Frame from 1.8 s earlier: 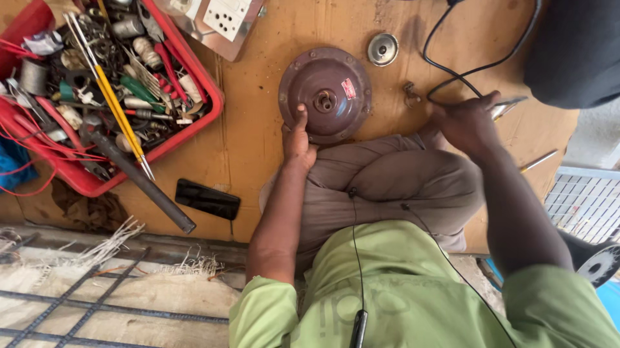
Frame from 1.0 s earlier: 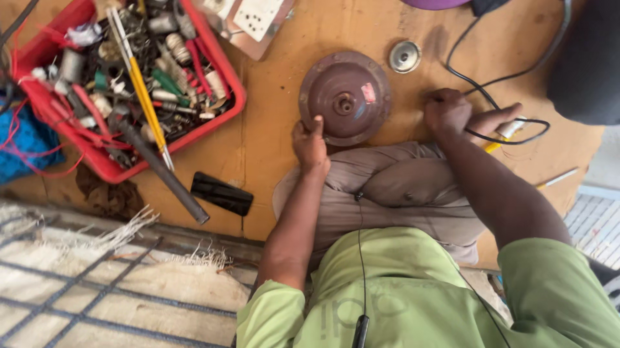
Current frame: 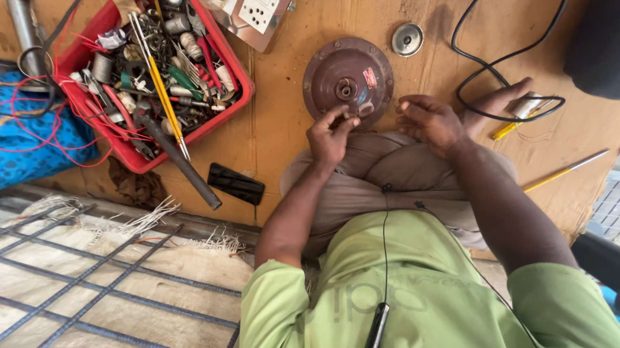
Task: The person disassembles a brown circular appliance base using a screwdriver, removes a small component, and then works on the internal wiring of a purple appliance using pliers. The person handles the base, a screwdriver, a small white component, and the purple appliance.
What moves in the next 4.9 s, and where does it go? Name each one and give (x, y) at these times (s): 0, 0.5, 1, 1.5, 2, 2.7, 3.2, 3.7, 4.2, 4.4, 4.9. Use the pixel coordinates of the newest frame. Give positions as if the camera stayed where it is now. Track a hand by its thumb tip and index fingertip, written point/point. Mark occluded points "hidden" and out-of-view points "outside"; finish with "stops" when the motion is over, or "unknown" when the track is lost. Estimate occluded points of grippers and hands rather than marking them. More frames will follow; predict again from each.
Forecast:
small metal clamp bracket: (358, 112) (349, 95) (352, 97) (347, 99) (349, 91) (353, 92) stops
short yellow screwdriver: (512, 126) (512, 126) (510, 130) (508, 134) (541, 180) (383, 117) (383, 112) (382, 119) (382, 122) (380, 119) (380, 115)
left hand: (358, 120)/(350, 106) (347, 100)/(337, 89) (347, 104)/(338, 91) (348, 107)/(335, 103) (353, 102)/(337, 94) (354, 101)/(342, 95) (355, 103)/(342, 95) (354, 104)/(342, 98) stops
right hand: (407, 109)/(401, 105) (406, 114)/(403, 105) (503, 118)/(504, 110) (492, 139)/(498, 145) (521, 181)/(530, 169) (381, 118)/(385, 108) (382, 121)/(385, 109) (385, 113)/(384, 114) (382, 112)/(380, 121) (381, 119)/(380, 114) (380, 122)/(382, 110)

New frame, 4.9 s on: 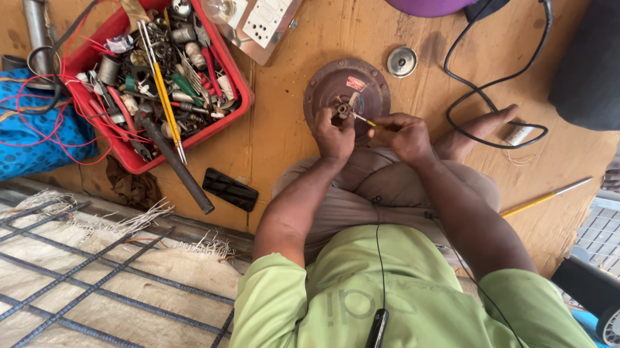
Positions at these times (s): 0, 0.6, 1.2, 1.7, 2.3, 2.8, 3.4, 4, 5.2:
short yellow screwdriver: (374, 125) (376, 136) (371, 127) (376, 129) (378, 125) (382, 124) (376, 125) (379, 124) (618, 148)
left hand: (349, 115)/(338, 111) (349, 115)/(337, 110) (350, 116)/(337, 111) (353, 113)/(341, 109) (353, 113)/(343, 110) (352, 111)/(342, 107) (352, 114)/(342, 108) (352, 113)/(342, 109) (363, 115)/(349, 109)
right hand: (373, 133)/(375, 122) (374, 122)/(371, 129) (373, 128)/(372, 128) (377, 128)/(378, 122) (379, 126)/(379, 127) (381, 117)/(378, 121) (377, 128)/(377, 124) (377, 130)/(381, 120) (575, 142)/(583, 138)

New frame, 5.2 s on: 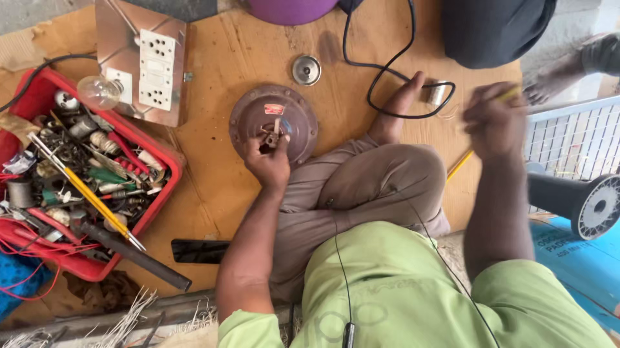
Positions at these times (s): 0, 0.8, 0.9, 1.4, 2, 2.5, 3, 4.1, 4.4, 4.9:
brown circular motor base: (273, 128) (282, 108) (282, 108) (275, 111) (272, 114) (273, 113) (274, 109) (286, 132) (288, 120) (288, 112)
small metal clamp bracket: (276, 131) (292, 109) (292, 109) (292, 109) (292, 109) (292, 109) (292, 109) hidden hidden hidden
short yellow screwdriver: (506, 96) (517, 113) (464, 98) (269, 114) (253, 113) (262, 131) (292, 114) (326, 91) (325, 94) (334, 107)
white cylindrical capacitor: (437, 93) (501, 95) (443, 87) (282, 117) (280, 123) (284, 128) (289, 122) (300, 137) (297, 119) (287, 90)
left hand: (287, 137)/(272, 137) (286, 133)/(276, 125) (284, 135)/(276, 126) (282, 127)/(282, 119) (279, 129)/(279, 124) (279, 127)/(279, 122) (272, 128)/(275, 125) (254, 151)/(251, 151) (271, 158)/(259, 147) (252, 120)/(257, 121)
right hand: (472, 102)/(476, 96) (504, 104)/(504, 94) (446, 99)/(455, 81) (289, 110)/(291, 107) (272, 111)/(280, 107) (265, 102)/(285, 115) (300, 114)/(307, 99) (327, 88)/(337, 85) (313, 91)/(319, 88) (316, 93)/(322, 90)

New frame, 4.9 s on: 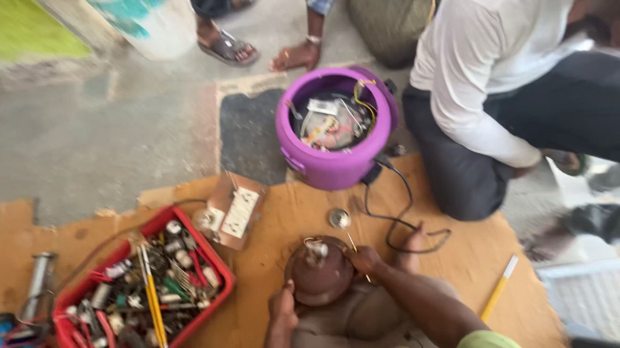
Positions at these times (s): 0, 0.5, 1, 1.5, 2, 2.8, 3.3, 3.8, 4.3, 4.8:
brown circular motor base: (319, 271) (327, 284) (317, 276) (313, 268) (316, 264) (310, 259) (310, 262) (311, 263) (312, 269) (314, 271)
short yellow screwdriver: (357, 254) (364, 260) (383, 245) (379, 237) stops
white cylindrical capacitor: (319, 251) (323, 255) (313, 255) (301, 255) (290, 255) hidden hidden (284, 259) hidden hidden
round silver metal cap: (339, 218) (339, 218) (339, 218) (345, 228) (333, 263) (326, 259) (326, 262) (328, 264) (326, 268) (327, 270)
left hand: (290, 276)/(292, 280) (301, 283)/(296, 278) (329, 263)/(298, 256) (324, 244)/(297, 244) (326, 239)/(300, 236) (308, 240)/(290, 241) (310, 242)/(294, 243) (313, 243)/(294, 242) stops
right hand: (341, 251)/(345, 251) (349, 255)/(350, 265) (373, 246)/(386, 241) (344, 239)/(337, 231) (338, 259)/(332, 249) (335, 265)/(326, 256) (334, 263)/(328, 257) (335, 266)/(330, 261) (332, 263)/(334, 271) (332, 264)/(337, 275)

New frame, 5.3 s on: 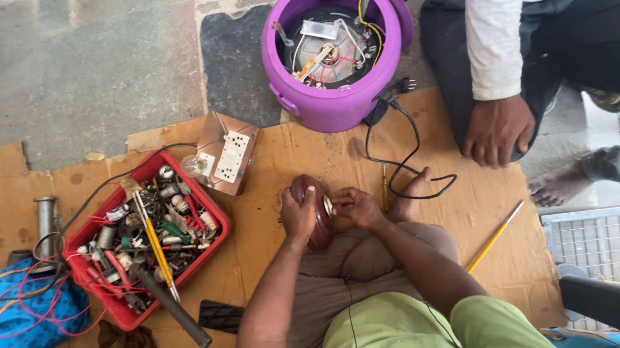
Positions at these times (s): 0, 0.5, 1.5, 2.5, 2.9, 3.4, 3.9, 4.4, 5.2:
brown circular motor base: (312, 211) (311, 211) (310, 213) (308, 214) (315, 209) (321, 210) (320, 211) (327, 224) (326, 227)
short yellow screwdriver: (385, 189) (385, 189) (385, 189) (385, 189) (385, 189) (379, 171) (372, 180) (363, 192) (349, 207)
white cylindrical capacitor: hidden hidden hidden hidden hidden (306, 188) (305, 191) (325, 195) (330, 200)
left hand: (312, 188)/(296, 186) (311, 188)/(287, 185) (308, 190)/(293, 188) (315, 195)/(295, 189) (326, 202)/(301, 187) (342, 227)/(328, 190) (336, 233)/(324, 194) (346, 248)/(349, 214) (343, 236)/(353, 217)
right hand: (336, 204)/(337, 194) (339, 201)/(341, 197) (328, 220)/(327, 198) (325, 224)/(323, 200) (357, 205)/(361, 192) (368, 193)/(383, 179) (373, 195)/(378, 180) (382, 182)/(382, 173) (359, 204)/(365, 202)

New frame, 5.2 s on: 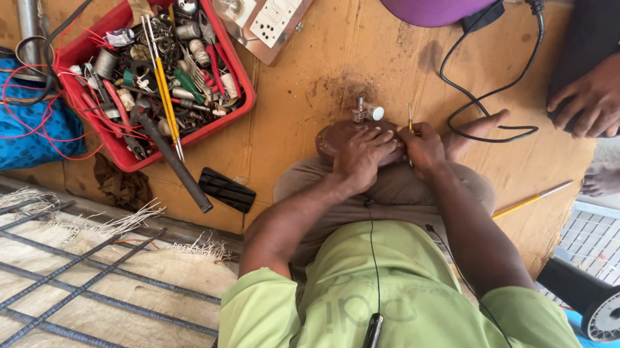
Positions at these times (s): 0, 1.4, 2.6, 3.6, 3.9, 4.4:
brown circular motor base: (359, 143) (365, 132) (360, 132) (356, 137) (357, 131) (346, 138)
small metal clamp bracket: (364, 114) (369, 100) (368, 104) (363, 113) (362, 102) (351, 110)
short yellow screwdriver: (411, 130) (388, 122) (359, 113) (355, 132) (373, 137) (410, 153)
white cylindrical capacitor: (376, 113) (379, 103) (377, 104) (372, 114) (372, 103) (360, 112)
left hand: (374, 158)/(395, 142) (369, 114)/(359, 97) (370, 116)/(362, 101) (363, 118)/(358, 112) (365, 118)/(358, 100) (334, 136)/(325, 131)
right hand: (400, 129)/(406, 129) (393, 131)/(393, 120) (390, 131)/(387, 118) (386, 127)/(388, 119) (388, 134)/(387, 135) (371, 131)/(373, 144)

